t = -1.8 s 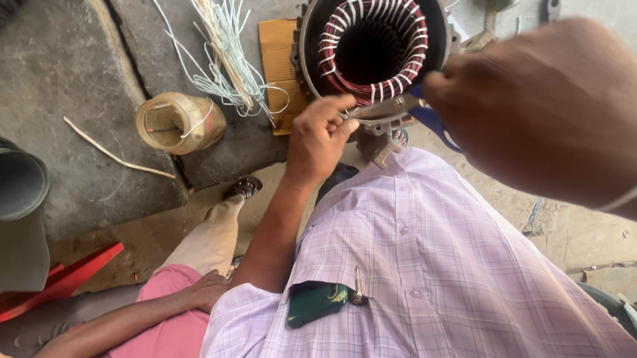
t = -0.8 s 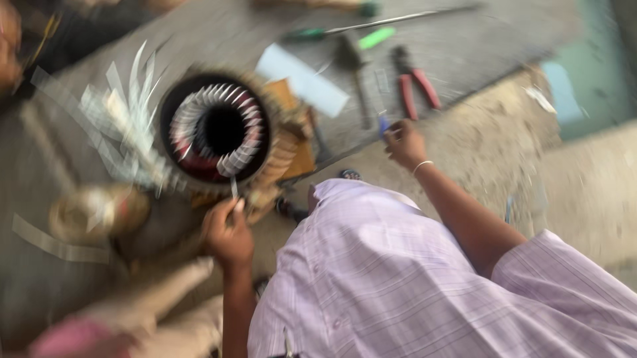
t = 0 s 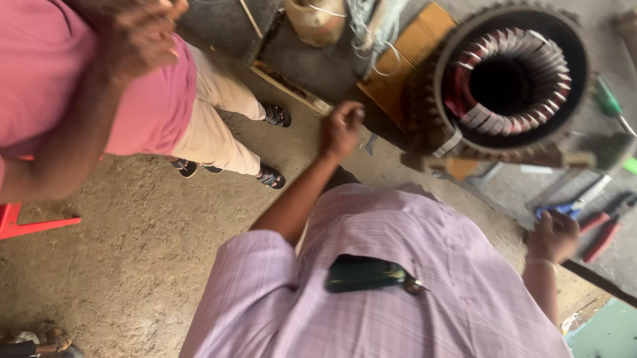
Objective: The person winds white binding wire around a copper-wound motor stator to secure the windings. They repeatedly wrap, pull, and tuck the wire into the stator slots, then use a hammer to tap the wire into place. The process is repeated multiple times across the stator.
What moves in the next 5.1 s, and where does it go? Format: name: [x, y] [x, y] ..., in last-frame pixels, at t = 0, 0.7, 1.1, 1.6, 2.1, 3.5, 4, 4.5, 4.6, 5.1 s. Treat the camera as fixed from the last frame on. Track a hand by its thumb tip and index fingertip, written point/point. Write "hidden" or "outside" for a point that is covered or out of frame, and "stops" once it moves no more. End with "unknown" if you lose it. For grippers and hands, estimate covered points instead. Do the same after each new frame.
white binding cord: [450, 141] [450, 141] [450, 141] [450, 141] [450, 141] [450, 141] [473, 114] [479, 130] [476, 126] [477, 120]
left hand: [361, 108]/[359, 104] [285, 27]/[290, 24] [288, 24]/[288, 26] [286, 24]/[287, 17] outside [406, 206]/[416, 204] [446, 142]/[449, 151] [468, 128]/[477, 116] [468, 124]/[476, 108] [468, 122]/[484, 94]
right hand: [544, 209]/[554, 206] [433, 316]/[440, 322] [407, 324]/[410, 329] [381, 325]/[385, 331] [405, 279]/[411, 279] [402, 214]/[424, 198] [463, 211]/[468, 202] [471, 163]/[473, 158] [473, 145]/[478, 140] [470, 127]/[475, 128]

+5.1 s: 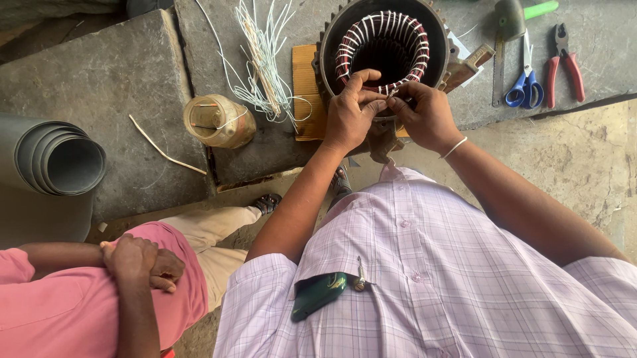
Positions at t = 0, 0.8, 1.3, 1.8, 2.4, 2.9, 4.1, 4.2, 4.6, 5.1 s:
white binding cord: [390, 94] [382, 118] stops
left hand: [385, 101]/[377, 76] [383, 145]/[391, 136] [389, 157]/[396, 137] [382, 158]/[386, 146] [373, 74]/[388, 79] [359, 76]/[381, 82] [384, 138]/[384, 114] [382, 135]/[383, 105] [354, 123]/[356, 107] [371, 77]/[379, 83]
right hand: [391, 102]/[395, 98] [409, 133]/[402, 125] [395, 118]/[392, 112] [387, 126]/[391, 123] [416, 146]/[406, 134] [445, 146]/[429, 127] [430, 145]/[430, 142] [408, 138]/[409, 131] [388, 131]/[393, 126] [382, 147]/[388, 142]

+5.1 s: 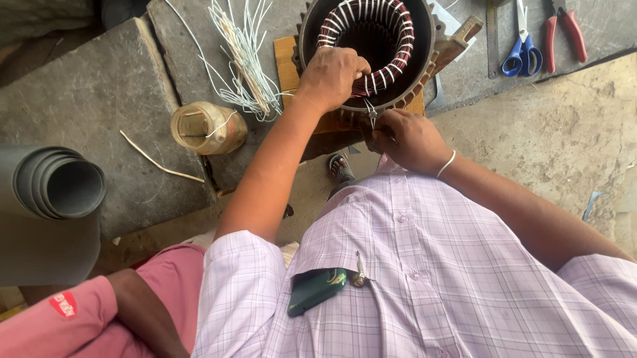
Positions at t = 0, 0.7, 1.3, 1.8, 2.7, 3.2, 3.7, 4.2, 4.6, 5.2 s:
white binding cord: [370, 111] [369, 112] [370, 109] [374, 96] [374, 102] [376, 97] [376, 97] [383, 80] [383, 74] [370, 110]
left hand: [356, 64]/[366, 69] [354, 70]/[375, 70] [364, 87]/[370, 90] [355, 70]/[363, 65] [377, 86]/[368, 78] [376, 88]/[363, 83] [377, 86]/[361, 85] [382, 87]/[375, 74] [367, 69]/[380, 71] [369, 77]/[370, 69]
right hand: [375, 137]/[381, 131] [439, 160]/[440, 150] [407, 113]/[407, 103] [372, 94]/[379, 89] [383, 62]/[391, 61] [376, 74]/[389, 73] [383, 76]/[396, 73] [408, 69]/[418, 66] [394, 70]/[404, 52] outside

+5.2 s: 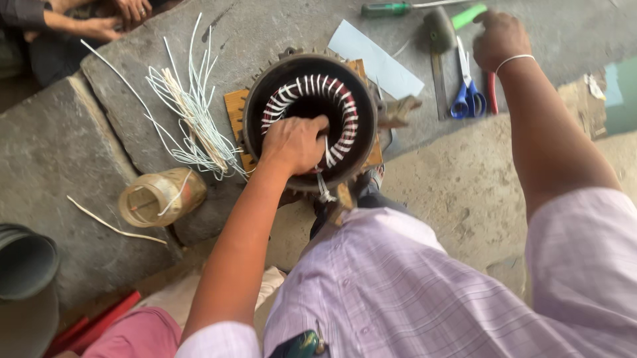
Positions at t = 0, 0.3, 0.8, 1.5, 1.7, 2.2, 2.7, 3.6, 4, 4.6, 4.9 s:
green-handled mallet: [449, 27] [446, 33] [479, 110] [417, 108] [353, 146] [396, 87] [379, 178] [358, 140] [354, 104] [386, 108] [405, 111]
left hand: [321, 139]/[323, 128] [328, 141]/[321, 142] [322, 132]/[324, 129] [342, 119]/[351, 56] [340, 108]/[353, 51] [323, 88]/[351, 53] [319, 88]/[351, 57] [322, 107]/[330, 75] [348, 187]/[333, 183] [347, 198]/[335, 185] [343, 198]/[333, 187]
right hand: [481, 32]/[473, 12] [458, 42]/[453, 14] [466, 122]/[463, 118] [387, 151]/[389, 142] [379, 167]/[387, 169] [390, 148]/[401, 155] [373, 178]/[383, 179] [372, 157]/[380, 154] [378, 124]/[384, 126] [398, 111]/[410, 118] [382, 112]/[390, 121]

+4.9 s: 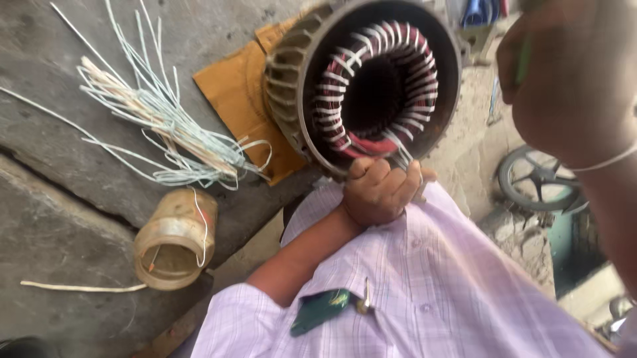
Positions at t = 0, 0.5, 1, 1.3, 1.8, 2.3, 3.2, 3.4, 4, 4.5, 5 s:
green-handled mallet: [524, 55] [395, 80] [567, 45] [548, 107] [415, 138] [406, 110] [454, 157] outside [414, 117] outside [455, 154]
left hand: [430, 172]/[416, 164] [429, 174]/[413, 166] [425, 170]/[414, 159] [421, 163]/[410, 158] [413, 159]/[404, 157] [411, 159]/[404, 155] [414, 163]/[404, 157] [413, 157]/[402, 158] [406, 160]/[400, 160] [420, 153]/[410, 153] [410, 150]/[410, 150]
right hand: [485, 61]/[471, 67] [431, 108]/[451, 102] [467, 96]/[468, 98] [449, 101]/[438, 111] [403, 96]/[398, 97] [392, 75]/[405, 79] [432, 114]/[433, 115] [534, 109]/[509, 87] [408, 101]/[417, 97] [456, 120]/[463, 105] [407, 92]/[426, 86]

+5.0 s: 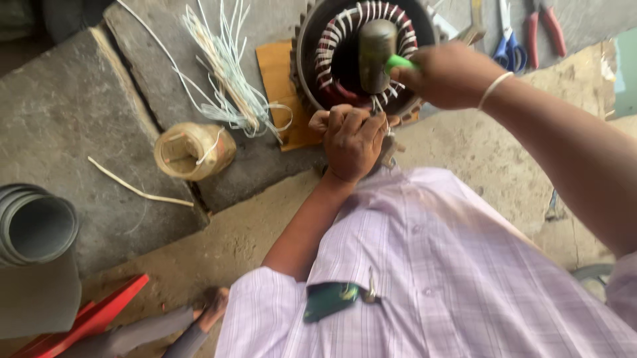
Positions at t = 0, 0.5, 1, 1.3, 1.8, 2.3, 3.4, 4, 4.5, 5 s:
green-handled mallet: [381, 58] [412, 95] [526, 22] [497, 29] outside stops
white binding cord: [379, 109] [381, 109] [382, 110] [386, 110] [376, 113] [378, 108] [393, 110] [382, 91] [385, 100] [389, 87]
left hand: [390, 117]/[387, 113] [397, 120]/[393, 126] [391, 124]/[389, 126] [399, 124]/[392, 125] [393, 121]/[388, 122] [376, 109]/[373, 99] [381, 94]/[358, 66] [384, 98]/[359, 67] [381, 96]/[355, 64] [380, 98]/[375, 94]
right hand: [397, 68]/[421, 76] [417, 109]/[432, 94] [492, 52]/[503, 37] [488, 49]/[505, 28] outside [392, 122]/[384, 119] [372, 80]/[379, 78] [376, 57]/[377, 53] [364, 76]/[384, 75] [398, 70]/[404, 88]

